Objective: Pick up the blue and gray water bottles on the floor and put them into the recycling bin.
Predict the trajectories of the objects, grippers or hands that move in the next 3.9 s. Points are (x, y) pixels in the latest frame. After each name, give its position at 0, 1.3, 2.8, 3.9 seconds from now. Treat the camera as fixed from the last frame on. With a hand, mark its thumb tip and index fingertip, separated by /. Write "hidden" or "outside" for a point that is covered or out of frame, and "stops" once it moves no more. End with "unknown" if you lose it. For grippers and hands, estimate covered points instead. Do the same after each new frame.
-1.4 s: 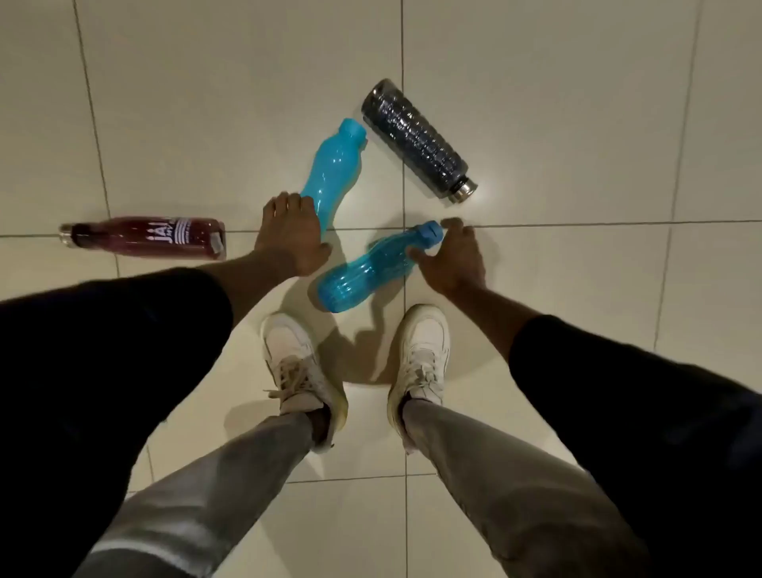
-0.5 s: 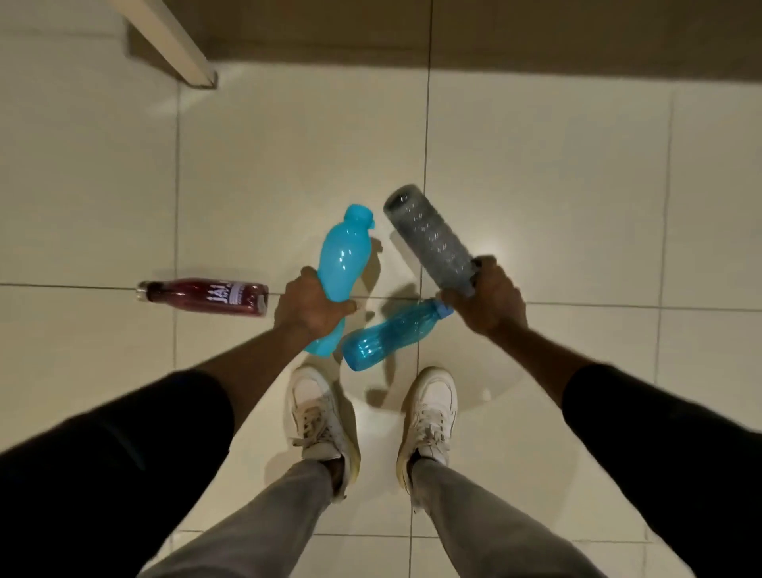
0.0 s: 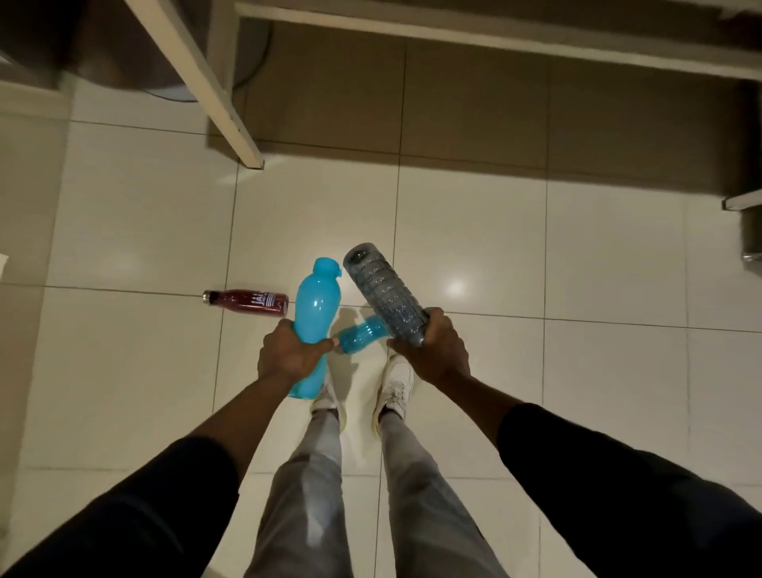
opaque light blue bottle: (314, 328) outside outside outside
dark gray textured bottle: (389, 298) (42, 423) outside outside
left hand: (337, 341)/(305, 333) (13, 548)/outside outside outside
right hand: (389, 341)/(421, 317) (61, 499)/(141, 389) outside outside

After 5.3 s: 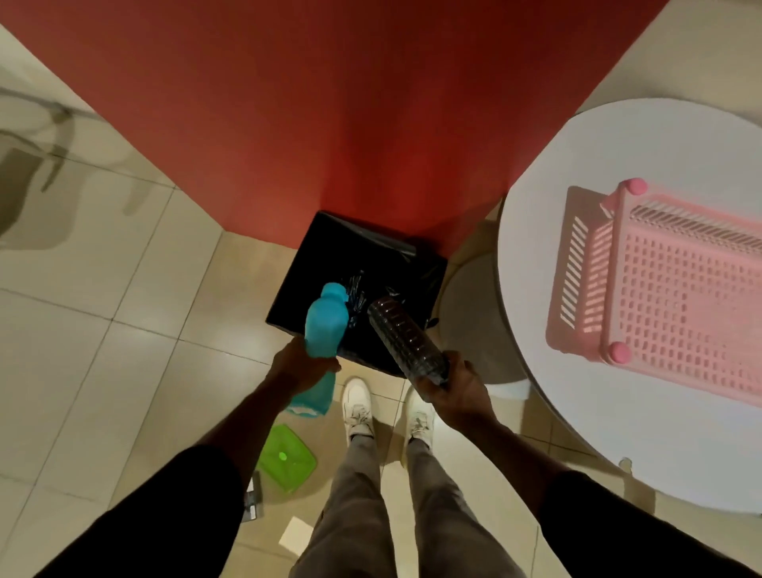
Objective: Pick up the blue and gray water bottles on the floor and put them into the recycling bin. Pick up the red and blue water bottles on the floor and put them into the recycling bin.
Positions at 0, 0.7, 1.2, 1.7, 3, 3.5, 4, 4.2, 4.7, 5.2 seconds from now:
opaque light blue bottle: (321, 349) (336, 307) (360, 305) (360, 305) (360, 305) hidden hidden hidden hidden hidden
dark gray textured bottle: (408, 342) (387, 293) (390, 311) (390, 311) hidden hidden hidden hidden hidden hidden
left hand: (341, 361)/(315, 348) (351, 298)/(320, 301) (357, 353)/(322, 308) (363, 385)/(344, 314) outside outside outside outside outside outside
right hand: (411, 372)/(435, 360) (385, 311)/(410, 302) (385, 342)/(410, 317) (393, 367)/(422, 331) outside outside outside outside outside outside

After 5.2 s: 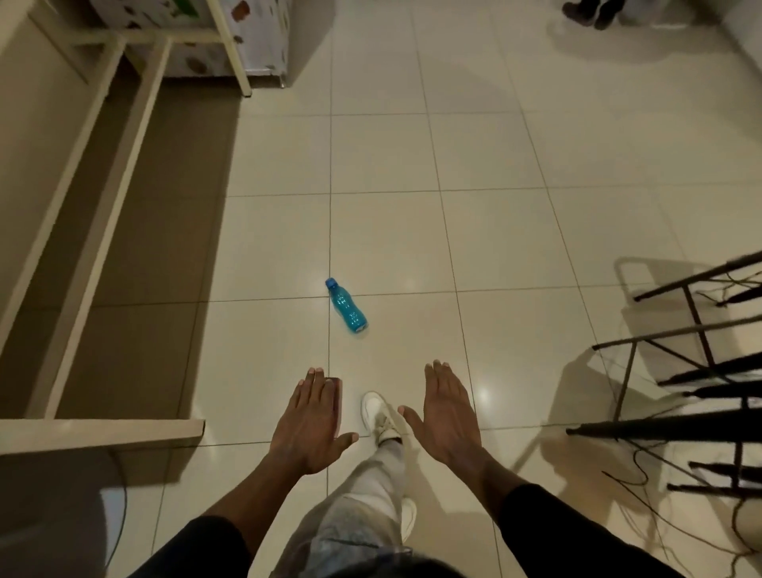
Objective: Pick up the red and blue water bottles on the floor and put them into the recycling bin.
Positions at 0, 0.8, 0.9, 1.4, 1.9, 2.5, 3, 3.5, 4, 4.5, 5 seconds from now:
dark red bottle with steel cap: (335, 403) (335, 403) (335, 403) (335, 403) (328, 411) (332, 385) (336, 376) (326, 380) (336, 439) outside outside
translucent teal bottle with blue cap: (346, 305) (346, 305) (346, 305) (346, 305) (342, 303) (348, 317) (348, 309) (302, 285) (276, 338) (229, 455) outside
left hand: (361, 420)/(329, 369) (349, 322)/(312, 311) (354, 324)/(319, 316) (364, 367)/(337, 366) (347, 392)/(320, 388) (341, 370)/(321, 372) (323, 353)/(309, 374) (291, 346)/(284, 381) (277, 436)/(288, 460) outside outside
right hand: (404, 394)/(432, 356) (364, 298)/(369, 270) (366, 299)/(367, 274) (363, 319)/(362, 299) (347, 325)/(354, 305) (357, 337)/(361, 317) (368, 329)/(361, 304) (339, 304)/(324, 275) (327, 350)/(294, 321) (291, 463)/(247, 426) outside/(135, 561)

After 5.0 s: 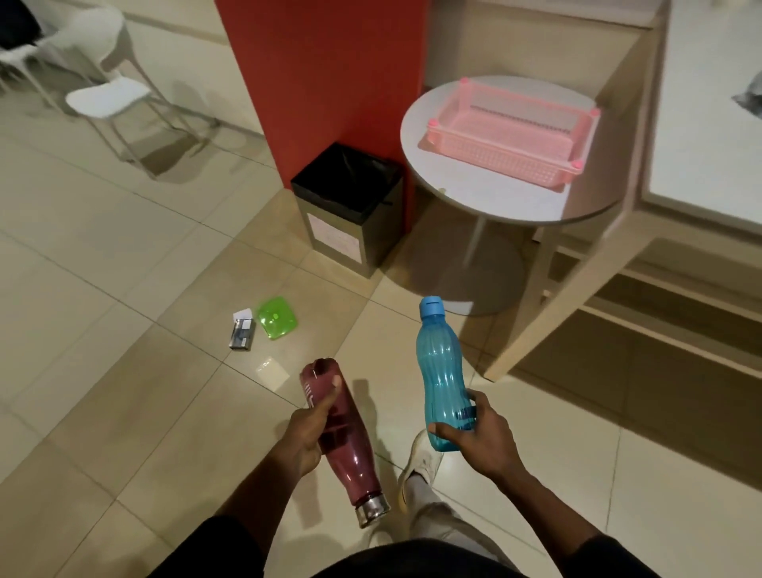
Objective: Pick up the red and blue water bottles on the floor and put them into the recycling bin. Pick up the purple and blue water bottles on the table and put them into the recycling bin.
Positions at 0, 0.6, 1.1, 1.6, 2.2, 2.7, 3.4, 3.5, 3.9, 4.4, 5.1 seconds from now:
dark red bottle with steel cap: (343, 440) (335, 338) (302, 289) (299, 255) (296, 220) (321, 221) (339, 205) stops
translucent teal bottle with blue cap: (443, 374) (413, 308) (387, 266) (367, 235) (369, 209) (381, 217) (370, 220) (352, 216) stops
left hand: (342, 378)/(343, 403) (341, 290)/(333, 299) (292, 207)/(295, 234) (295, 172)/(295, 194) (302, 139)/(293, 152) (326, 147)/(318, 158) (336, 149)/(322, 147) (331, 154)/(322, 147) (316, 161)/(329, 143) (343, 169)/(369, 149) (390, 251)/(431, 235)
right hand: (430, 422)/(460, 386) (410, 316)/(429, 294) (361, 241)/(383, 234) (335, 186)/(356, 189) (344, 137)/(362, 153) (351, 126)/(368, 155) (345, 156)/(364, 165) (341, 157)/(361, 164) (342, 146)/(368, 155) (358, 152)/(389, 173) (404, 257)/(439, 286)

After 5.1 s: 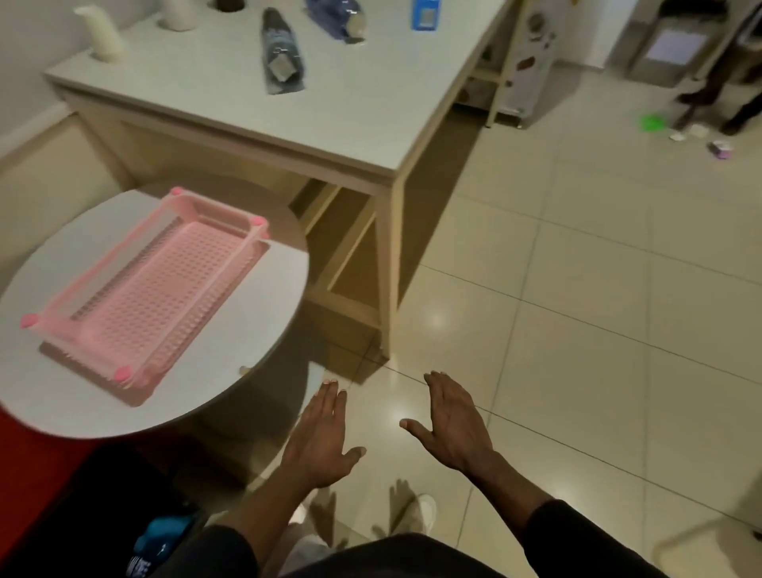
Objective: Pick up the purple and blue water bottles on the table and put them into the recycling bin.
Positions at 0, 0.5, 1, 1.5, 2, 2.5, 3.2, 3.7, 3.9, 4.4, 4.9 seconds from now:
purple textured bottle with steel cap: (335, 17) (335, 17) (335, 17) (335, 17) (335, 17) (335, 17) (335, 6) (320, 22) (316, 26) (330, 43) (353, 37)
square blue bottle with white and blue cap: (425, 12) (425, 12) (425, 12) (425, 12) (425, 12) (425, 12) (426, 5) (415, 22) (411, 30) (408, 31) (406, 16)
left hand: (371, 440)/(344, 384) (463, 360)/(449, 309) (502, 281)/(497, 241) (515, 232)/(504, 198) (537, 160)/(517, 129) (520, 21)/outside outside (365, 4)/outside (358, 11)/outside (365, 8)/(333, 8) outside
right hand: (403, 415)/(429, 374) (493, 349)/(522, 326) (534, 266)/(568, 255) (549, 215)/(574, 205) (564, 134)/(578, 121) (526, 13)/outside outside outside outside outside outside

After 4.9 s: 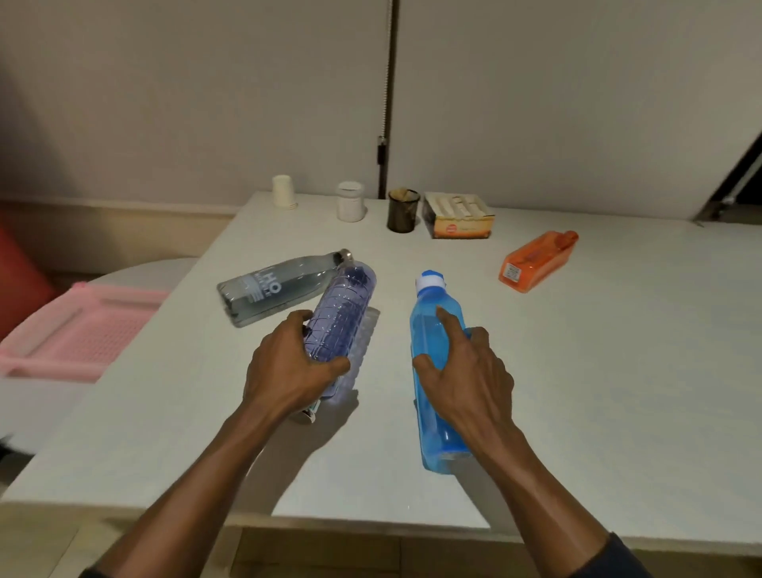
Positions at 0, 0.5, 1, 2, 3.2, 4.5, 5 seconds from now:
purple textured bottle with steel cap: (333, 334) (170, 451) outside outside outside outside outside
square blue bottle with white and blue cap: (441, 372) (322, 425) (114, 556) outside outside outside outside
left hand: (346, 365)/(316, 315) (190, 522)/(119, 452) outside outside outside outside outside
right hand: (423, 351)/(447, 309) (294, 436)/(314, 364) outside/(15, 524) outside outside outside outside

